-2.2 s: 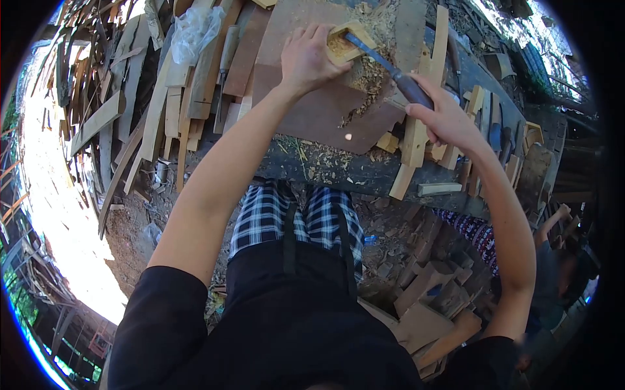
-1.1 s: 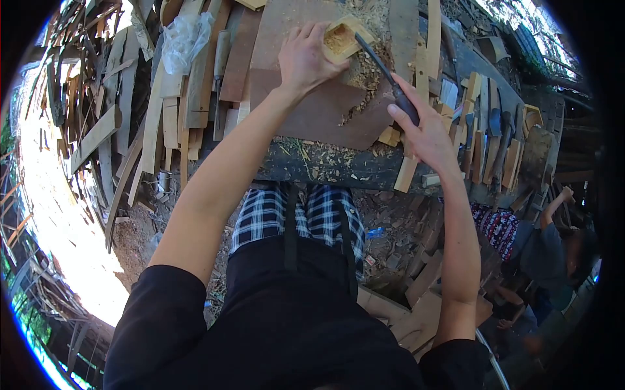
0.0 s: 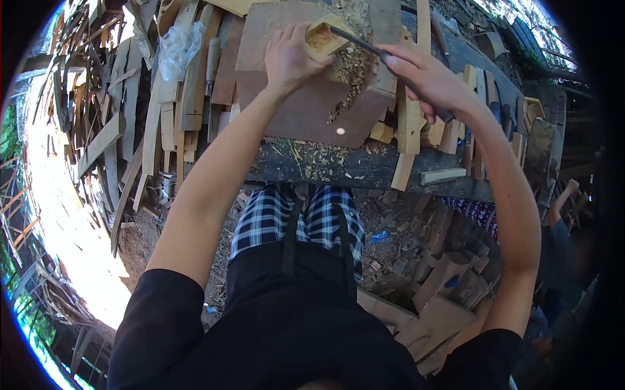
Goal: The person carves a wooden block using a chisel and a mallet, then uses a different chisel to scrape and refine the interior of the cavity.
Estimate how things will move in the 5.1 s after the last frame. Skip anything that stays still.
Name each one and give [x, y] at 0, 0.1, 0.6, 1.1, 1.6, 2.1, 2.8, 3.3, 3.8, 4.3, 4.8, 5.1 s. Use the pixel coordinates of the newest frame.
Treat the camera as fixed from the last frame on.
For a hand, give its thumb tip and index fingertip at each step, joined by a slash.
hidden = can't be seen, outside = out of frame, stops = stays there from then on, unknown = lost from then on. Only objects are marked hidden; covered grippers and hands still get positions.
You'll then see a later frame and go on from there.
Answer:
long chisel with dark handle: [388, 58] [382, 65] [387, 35] [373, 64] [376, 59] [385, 45] [375, 61] [389, 50] [387, 55] [382, 54] stops
right hand: [392, 63]/[384, 51] [389, 75]/[382, 61] [388, 40]/[377, 19] [367, 79]/[378, 78] [369, 69]/[378, 76] [382, 56]/[389, 30] [367, 70]/[381, 83] [381, 58]/[393, 50] [381, 70]/[390, 50] [374, 67]/[390, 56] [366, 68]/[382, 72] [368, 69]/[386, 76]

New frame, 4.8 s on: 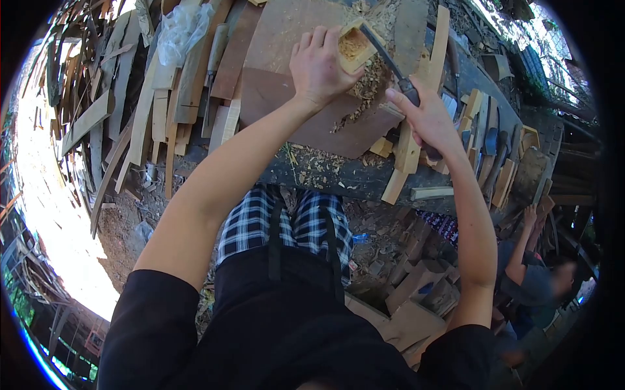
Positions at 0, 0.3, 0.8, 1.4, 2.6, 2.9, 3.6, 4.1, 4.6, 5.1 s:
long chisel with dark handle: [401, 79] [405, 82] [406, 81] [419, 62] [427, 55] [412, 79] [427, 46] [423, 46] [400, 62] [394, 53]
left hand: [359, 66]/[340, 29] [357, 66]/[341, 30] [356, 68]/[342, 30] [360, 68]/[345, 30] [355, 66]/[344, 27] [351, 66]/[356, 22] [332, 63]/[339, 24] [335, 62]/[343, 21] [323, 65]/[349, 20] [327, 65]/[344, 23]
right hand: [388, 91]/[400, 94] [390, 92]/[403, 99] [393, 91]/[408, 96] [418, 75]/[426, 60] [423, 53]/[452, 74] [407, 77]/[425, 104] [427, 49]/[438, 42] [412, 52]/[426, 49] [400, 65]/[415, 70] [395, 53]/[410, 62]

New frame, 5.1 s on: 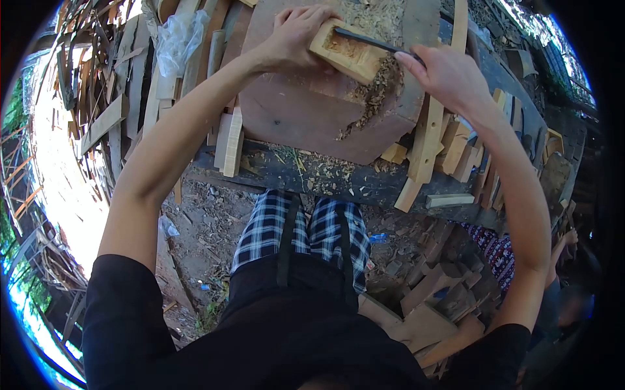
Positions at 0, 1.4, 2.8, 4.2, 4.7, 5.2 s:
long chisel with dark handle: [400, 53] [392, 79] [412, 75] [428, 64] [375, 112] [430, 69]
left hand: [328, 69]/[342, 21] [334, 63]/[339, 15] [343, 75]/[327, 24] stops
right hand: [400, 54]/[419, 62] [390, 78]/[409, 91] [416, 97]/[435, 88] [415, 54]/[452, 82] [370, 92]/[367, 130] [429, 73]/[440, 72]

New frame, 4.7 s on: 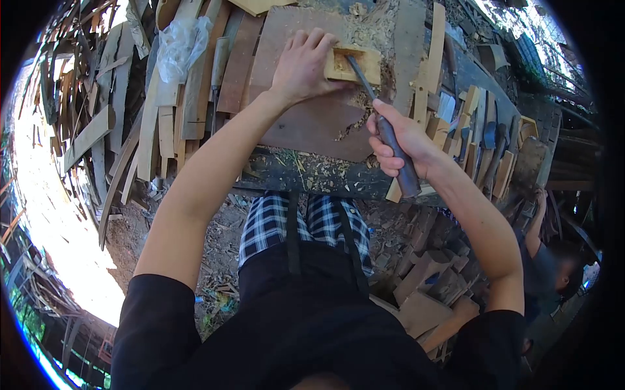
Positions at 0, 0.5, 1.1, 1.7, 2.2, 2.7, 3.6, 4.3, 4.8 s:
long chisel with dark handle: [381, 115] [424, 80] [405, 78] [402, 91] [416, 82] [401, 86] [394, 88] [401, 64] [403, 71]
left hand: [347, 81]/[336, 37] [348, 84]/[336, 39] [348, 84]/[337, 41] [348, 84]/[335, 37] [344, 83]/[338, 40] [336, 85]/[336, 43] stops
right hand: [377, 98]/[375, 130] [426, 84]/[431, 81] [407, 78]/[429, 94] [402, 92]/[410, 91] [414, 87]/[433, 92] [401, 95]/[415, 88] [394, 91]/[408, 88] [408, 71]/[422, 61] [411, 74]/[424, 64]

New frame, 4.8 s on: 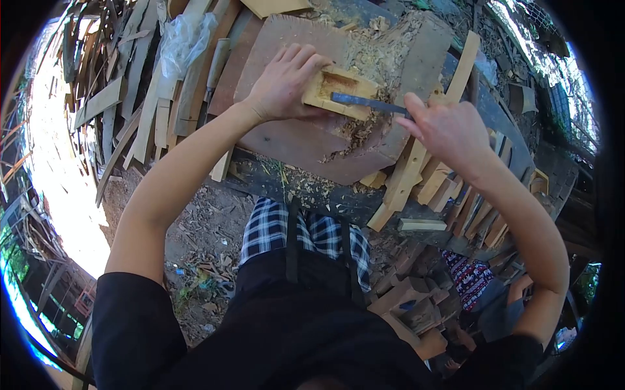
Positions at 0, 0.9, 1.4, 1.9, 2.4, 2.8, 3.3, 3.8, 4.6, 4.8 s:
long chisel with dark handle: [398, 110] [394, 82] [396, 108] [397, 110] [401, 107] [397, 105] [398, 107] [388, 112] [389, 114] [387, 121]
left hand: [323, 106]/[330, 60] [325, 108]/[328, 62] [326, 107]/[330, 61] [329, 109]/[331, 63] [326, 101]/[329, 58] [326, 103]/[330, 59] [333, 101]/[329, 54] [332, 105]/[330, 59] [336, 102]/[332, 55] [338, 107]/[331, 59]
right hand: [407, 115]/[426, 106] [406, 79]/[416, 61] [393, 120]/[416, 110] [394, 124]/[415, 111] [394, 119]/[416, 112] [394, 116]/[416, 107] [395, 118]/[415, 107] [381, 121]/[404, 120] [381, 120]/[405, 120] [377, 126]/[399, 127]

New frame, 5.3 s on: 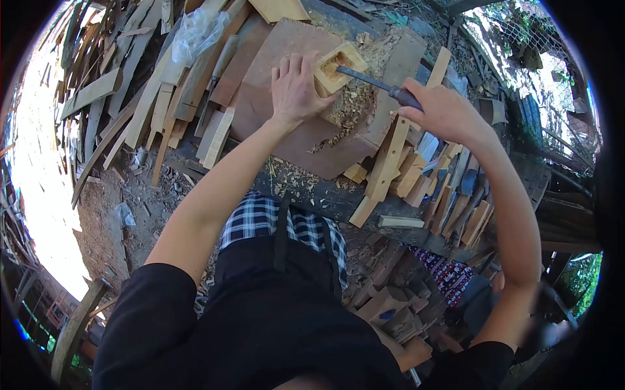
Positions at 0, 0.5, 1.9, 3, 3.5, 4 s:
hollowed light wooden block: [338, 69] [339, 70] [339, 68] [338, 68] [334, 82] [324, 75]
long chisel with dark handle: [393, 91] [385, 102] [361, 107] [357, 110] [400, 170] [379, 148]
left hand: [335, 92]/[315, 57] [335, 95]/[320, 58] [336, 92]/[317, 62] [337, 90]/[315, 63] [315, 76]/[340, 87] [332, 118]/[300, 67]
right hand: [399, 107]/[409, 95] [387, 120]/[404, 111] [358, 126]/[376, 129] [353, 117]/[372, 125] [385, 185]/[385, 185] [370, 171]/[383, 164]

